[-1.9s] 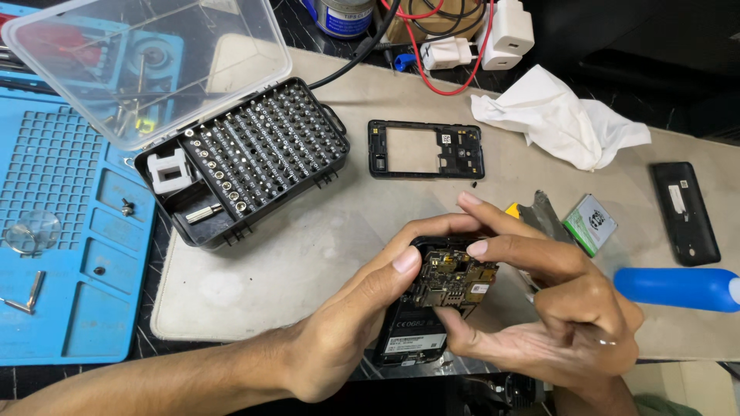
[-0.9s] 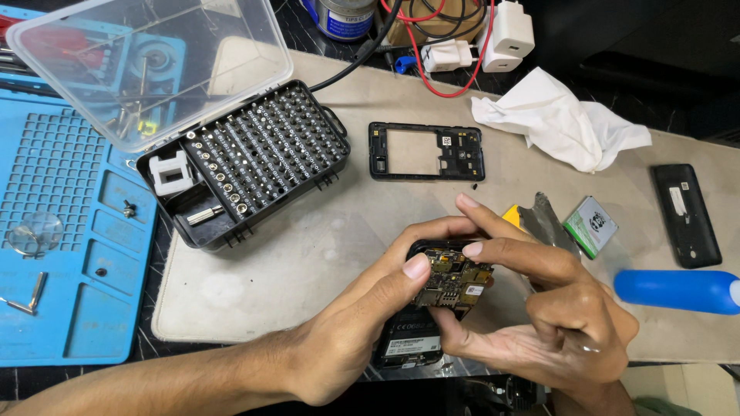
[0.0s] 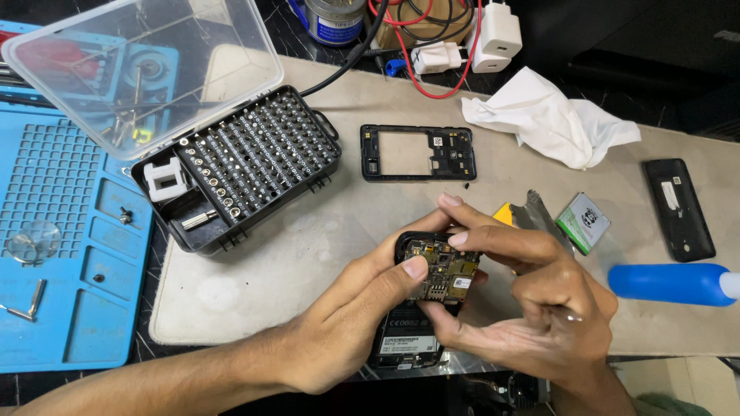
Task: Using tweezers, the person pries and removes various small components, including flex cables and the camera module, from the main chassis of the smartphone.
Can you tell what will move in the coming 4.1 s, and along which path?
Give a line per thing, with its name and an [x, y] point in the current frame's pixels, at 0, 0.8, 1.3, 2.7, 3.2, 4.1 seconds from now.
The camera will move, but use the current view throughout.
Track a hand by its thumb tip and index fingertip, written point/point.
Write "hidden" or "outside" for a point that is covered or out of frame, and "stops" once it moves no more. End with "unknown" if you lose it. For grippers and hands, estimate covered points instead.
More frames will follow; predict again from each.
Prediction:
black smartphone chassis: [416, 300] [406, 255] [399, 250] [376, 245] [386, 258] [383, 237]
phone motherboard: [442, 270] [412, 217] [405, 214] [397, 212] [416, 231] [417, 219]
metal tweezers: [569, 315] [533, 273] [518, 279] [533, 226] [516, 207] [443, 263]
left hand: [417, 262]/[449, 204] [390, 210]/[421, 148] [384, 207]/[410, 140] [393, 193]/[415, 176] [410, 216]/[427, 160] [361, 315]/[367, 238]
right hand: [426, 318]/[525, 309] [448, 269]/[519, 295] [438, 263]/[504, 298] [511, 241]/[538, 229] [513, 208]/[516, 194] [445, 266]/[455, 250]

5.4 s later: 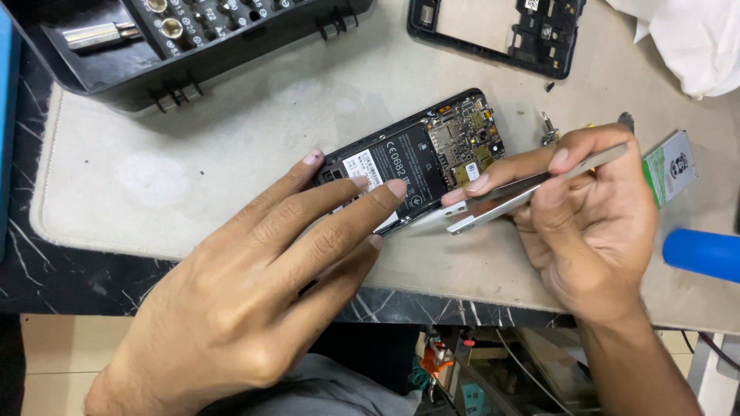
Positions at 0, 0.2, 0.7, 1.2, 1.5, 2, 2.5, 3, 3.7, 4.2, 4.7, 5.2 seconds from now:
metal tweezers: [515, 192] [596, 195] [477, 255] [454, 255] [456, 264] [463, 257] [495, 257] [489, 261] [495, 270] [599, 249] [601, 267] [569, 250]
left hand: [372, 262]/[353, 257] [375, 266]/[353, 265] [358, 237]/[348, 229] [355, 233]/[367, 217] [350, 224]/[371, 216] [388, 211]/[377, 221] [397, 221]/[381, 226] [433, 206]/[415, 200] [428, 211]/[439, 189] [421, 199]/[441, 187] [406, 199]/[447, 186] [413, 221]/[444, 191]
right hand: [550, 190]/[562, 170] [625, 185]/[602, 185] [429, 225]/[426, 190] [453, 207]/[417, 190] [450, 211]/[422, 192] [456, 209]/[420, 198] [463, 212]/[450, 189] [480, 211]/[455, 187] [494, 215]/[459, 193] [573, 232]/[559, 193] [602, 274]/[544, 273] [554, 250]/[547, 238]

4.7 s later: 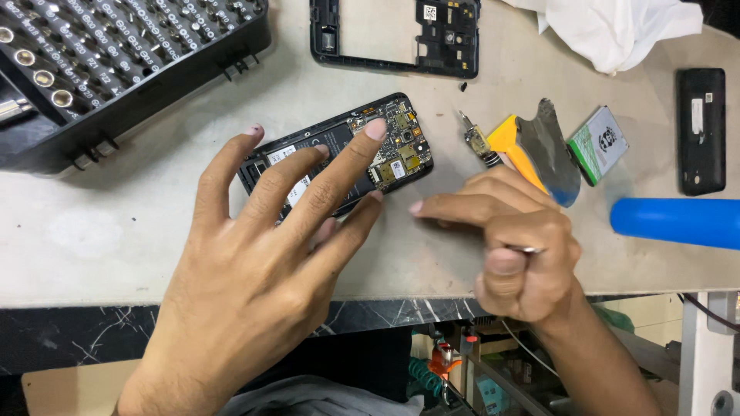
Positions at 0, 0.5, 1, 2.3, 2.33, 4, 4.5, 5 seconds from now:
black smartphone chassis: [338, 162] [338, 162] [338, 162] [338, 162] [338, 162] [338, 162] [337, 174] [336, 188]
metal tweezers: [520, 248] [487, 237] [486, 245] [466, 154] [465, 153] [464, 182] stops
left hand: [326, 213]/[365, 195] [337, 232]/[366, 199] [341, 226]/[344, 215] [326, 252]/[307, 216] [325, 252]/[307, 216] unknown
right hand: [504, 256]/[478, 262] [462, 240]/[468, 229] [447, 244]/[470, 237] [453, 152]/[463, 154] [450, 151]/[460, 152] [463, 159]/[463, 112] [428, 195]/[420, 140] [412, 207]/[392, 118]

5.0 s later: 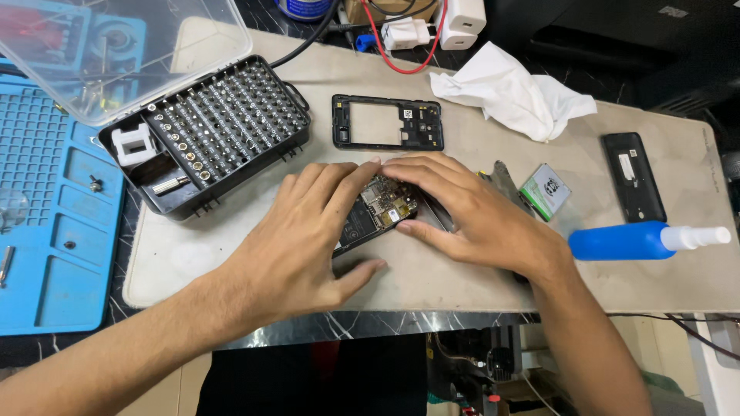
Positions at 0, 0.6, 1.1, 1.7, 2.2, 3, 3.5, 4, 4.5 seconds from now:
phone motherboard: [387, 200] [385, 203] [386, 203] [401, 177] [387, 202] [351, 188] [352, 175] [358, 178] [365, 174]
left hand: [385, 263]/[376, 164] [353, 243]/[365, 160] [370, 246]/[366, 159] [373, 251]/[366, 157] [382, 244]/[371, 149] [358, 228]/[366, 138] [359, 216]/[361, 131] [353, 211]/[357, 131] [354, 200]/[356, 128]
right hand: [400, 230]/[380, 172] [394, 230]/[379, 167] [394, 233]/[382, 167] [412, 198]/[402, 144] [389, 240]/[405, 153] [423, 200]/[420, 189] [405, 212]/[404, 193] [406, 209]/[403, 195] [398, 201]/[397, 197]

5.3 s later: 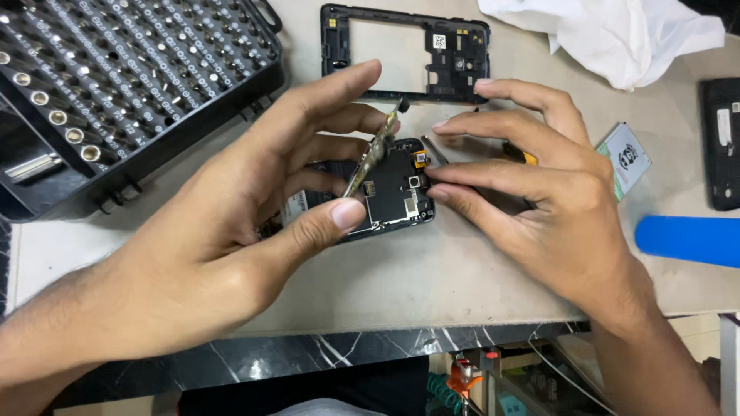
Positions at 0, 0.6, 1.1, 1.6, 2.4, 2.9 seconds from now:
black smartphone chassis: [347, 194] [347, 194] [347, 194] [347, 194] [351, 196] [403, 258]
phone motherboard: [376, 150] [385, 154] [385, 167] [388, 182] [386, 165] [457, 268]
left hand: [357, 209]/[377, 67] [375, 207]/[380, 69] [379, 216]/[380, 104] [375, 229]/[390, 125] [382, 212]/[376, 95] [429, 322]/[446, 166]
right hand: [431, 186]/[431, 165] [438, 189]/[434, 171] [441, 202]/[433, 174] [447, 200]/[430, 184] [417, 245]/[409, 149] [450, 333]/[498, 188]

